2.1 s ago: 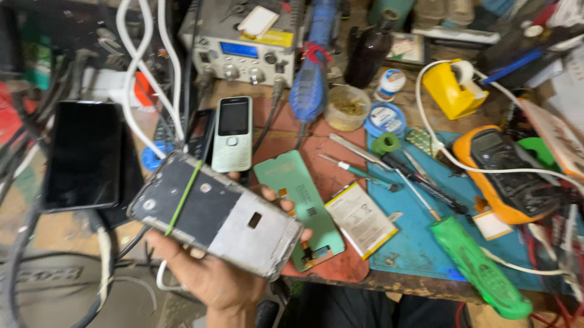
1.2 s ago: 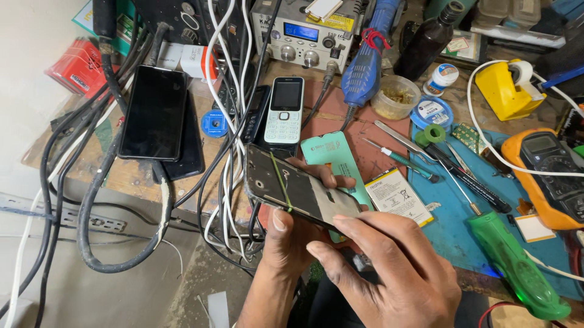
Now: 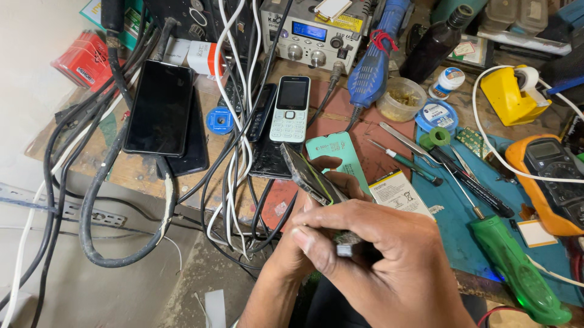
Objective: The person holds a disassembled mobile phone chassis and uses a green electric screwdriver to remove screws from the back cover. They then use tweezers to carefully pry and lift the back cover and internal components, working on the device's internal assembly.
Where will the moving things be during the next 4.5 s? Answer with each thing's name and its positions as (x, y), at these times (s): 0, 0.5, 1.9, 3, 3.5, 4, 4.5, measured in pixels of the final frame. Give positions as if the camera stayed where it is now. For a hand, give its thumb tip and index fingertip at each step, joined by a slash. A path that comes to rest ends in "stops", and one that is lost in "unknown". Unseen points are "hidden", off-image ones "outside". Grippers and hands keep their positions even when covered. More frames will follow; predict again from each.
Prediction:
phone chassis with green rubber band: (312, 180) (316, 201) (287, 184) (282, 184) (276, 184) (282, 185) (283, 180)
black cleaning brush: (358, 249) (457, 249) (394, 240) (380, 257) (366, 280) (396, 254) (405, 249)
left hand: (306, 195)/(334, 164) (319, 223)/(331, 151) (237, 192)/(306, 146) (235, 198)/(302, 154) (231, 203)/(296, 154) (235, 201)/(299, 149) (234, 198)/(303, 157)
right hand: (307, 241)/(307, 219) (532, 257)/(440, 186) (365, 237)/(387, 240) (354, 244)/(371, 252) (362, 257)/(378, 262) (361, 225)/(374, 241) (370, 253)/(386, 265)

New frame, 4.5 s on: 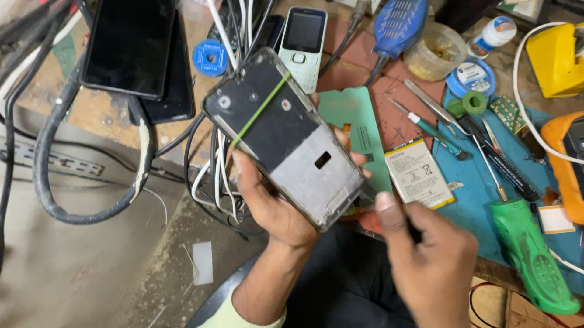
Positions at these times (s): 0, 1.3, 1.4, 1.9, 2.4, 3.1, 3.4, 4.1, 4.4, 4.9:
phone chassis with green rubber band: (284, 139) (280, 139) (283, 140) (284, 140) (265, 158) (280, 141) (289, 139) (292, 152) (287, 141) (288, 144)
black cleaning brush: (408, 224) (433, 206) (434, 201) (406, 205) (371, 255) (326, 234) (343, 243) (353, 262) (308, 218) (321, 223)
left hand: (225, 155)/(309, 113) (225, 158)/(311, 112) (226, 156)/(312, 110) (227, 157)/(311, 113) (217, 202)/(291, 122) (235, 194)/(316, 129) (238, 185)/(326, 125) (237, 184)/(329, 136) stops
right hand: (370, 225)/(383, 238) (426, 217)/(433, 207) (421, 215)/(437, 198) (361, 221)/(358, 205) (351, 240)/(357, 223) (317, 242)/(320, 223) (321, 224)/(322, 209) (325, 239)/(327, 226) (302, 225)/(303, 214) (317, 237)/(318, 226)

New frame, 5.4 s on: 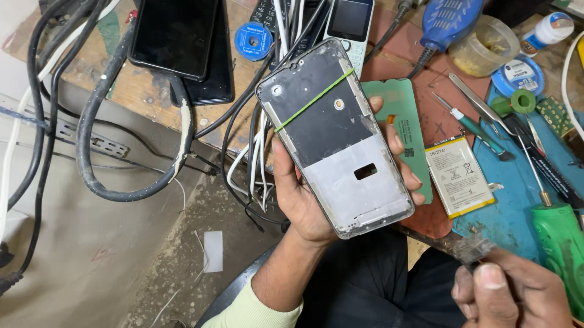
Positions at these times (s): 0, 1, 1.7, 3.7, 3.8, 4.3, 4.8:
phone chassis with green rubber band: (334, 138) (337, 147) (340, 152) (322, 143) (323, 144) (332, 139) (306, 140)
black cleaning brush: (476, 257) (412, 178) (406, 169) (550, 101) stops
curved metal tweezers: (477, 103) (477, 103) (477, 103) (477, 103) (477, 103) (477, 103) (517, 113)
left hand: (265, 140)/(370, 117) (291, 170)/(345, 134) (293, 171)/(354, 135) (268, 144)/(333, 105) (268, 143)/(327, 100) (281, 138)/(353, 102) (260, 117)/(324, 109)
right hand: (485, 274)/(473, 269) (411, 197)/(425, 171) (409, 186)/(424, 162) outside outside (489, 125)/(490, 104) (540, 133)/(525, 132)

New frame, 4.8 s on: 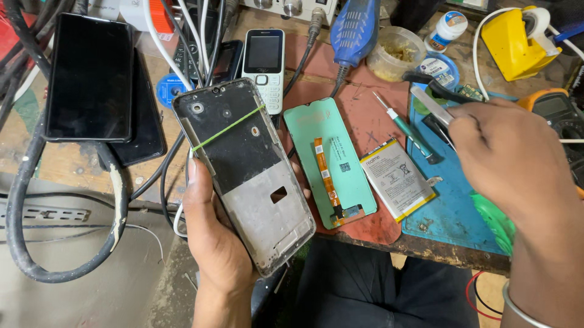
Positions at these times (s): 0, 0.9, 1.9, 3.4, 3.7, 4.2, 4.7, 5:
phone chassis with green rubber band: (245, 176) (274, 163) (260, 173) (273, 170) (281, 174) (282, 173) (288, 170) (289, 170)
curved metal tweezers: (436, 109) (409, 254) (388, 245) (374, 246) (377, 258) (411, 270) (394, 266) (385, 264)
left hand: (189, 167)/(259, 141) (222, 156)/(289, 133) (195, 180)/(267, 131) (209, 152)/(289, 129) (222, 150)/(303, 141) (219, 152)/(297, 138) (230, 145)/(308, 137) (232, 144)/(311, 140)
right hand: (464, 120)/(455, 120) (375, 237)/(390, 220) (374, 253)/(378, 230) (370, 249)/(373, 229) (375, 269)/(375, 252) (389, 271)/(407, 259) (372, 253)/(383, 235) (362, 243)/(371, 227)

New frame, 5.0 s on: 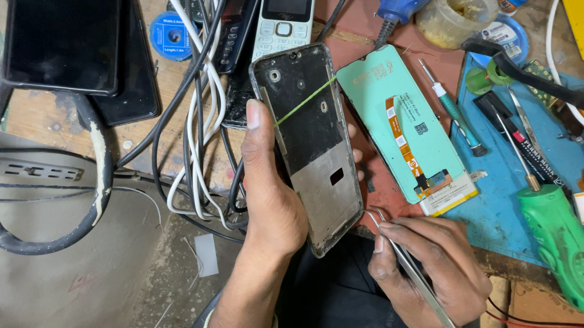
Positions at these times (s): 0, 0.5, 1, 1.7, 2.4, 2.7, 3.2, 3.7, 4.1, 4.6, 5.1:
phone chassis with green rubber band: (308, 149) (308, 150) (309, 147) (309, 147) (312, 149) (312, 147) (318, 142) (319, 146) (315, 146) (320, 150) (321, 150)
curved metal tweezers: (411, 268) (411, 267) (407, 259) (404, 261) (425, 265) (420, 267) (420, 250) (406, 224) (405, 215) (408, 231) (411, 252)
left hand: (242, 110)/(337, 113) (242, 112)/(339, 118) (245, 108)/(343, 126) (248, 112)/(338, 118) (254, 102)/(343, 116) (258, 103)/(345, 115) (262, 88)/(354, 123) (261, 94)/(355, 124) (259, 105)/(347, 120) (261, 105)/(349, 111) (269, 103)/(355, 124)
right hand: (379, 236)/(392, 220) (384, 237)/(395, 221) (376, 231)/(390, 216) (371, 222)/(384, 207) (388, 237)/(402, 221) (386, 241)/(398, 227) (387, 216)/(402, 207) (381, 202)/(395, 191) (377, 198)/(393, 185) (379, 203)/(394, 187) (382, 222)/(395, 204)

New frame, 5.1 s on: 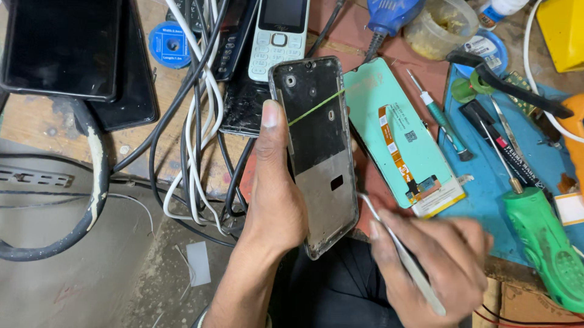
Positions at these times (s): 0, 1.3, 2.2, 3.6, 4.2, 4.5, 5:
phone chassis with green rubber band: (316, 155) (299, 154) (313, 158) (312, 163) (311, 166) (314, 166) (317, 165)
curved metal tweezers: (403, 254) (410, 275) (388, 256) (371, 197) (362, 160) (363, 147) (367, 173)
left hand: (266, 109)/(347, 130) (237, 102)/(327, 107) (257, 89)/(335, 103) (261, 98)/(313, 61) (261, 100)/(315, 64) (265, 102)/(316, 69) (266, 97)/(323, 63)
right hand: (375, 226)/(387, 207) (404, 271)/(419, 260) (380, 246)/(389, 224) (360, 188)/(372, 157) (358, 171)/(368, 139) (362, 168)/(372, 136) (364, 193)/(372, 164)

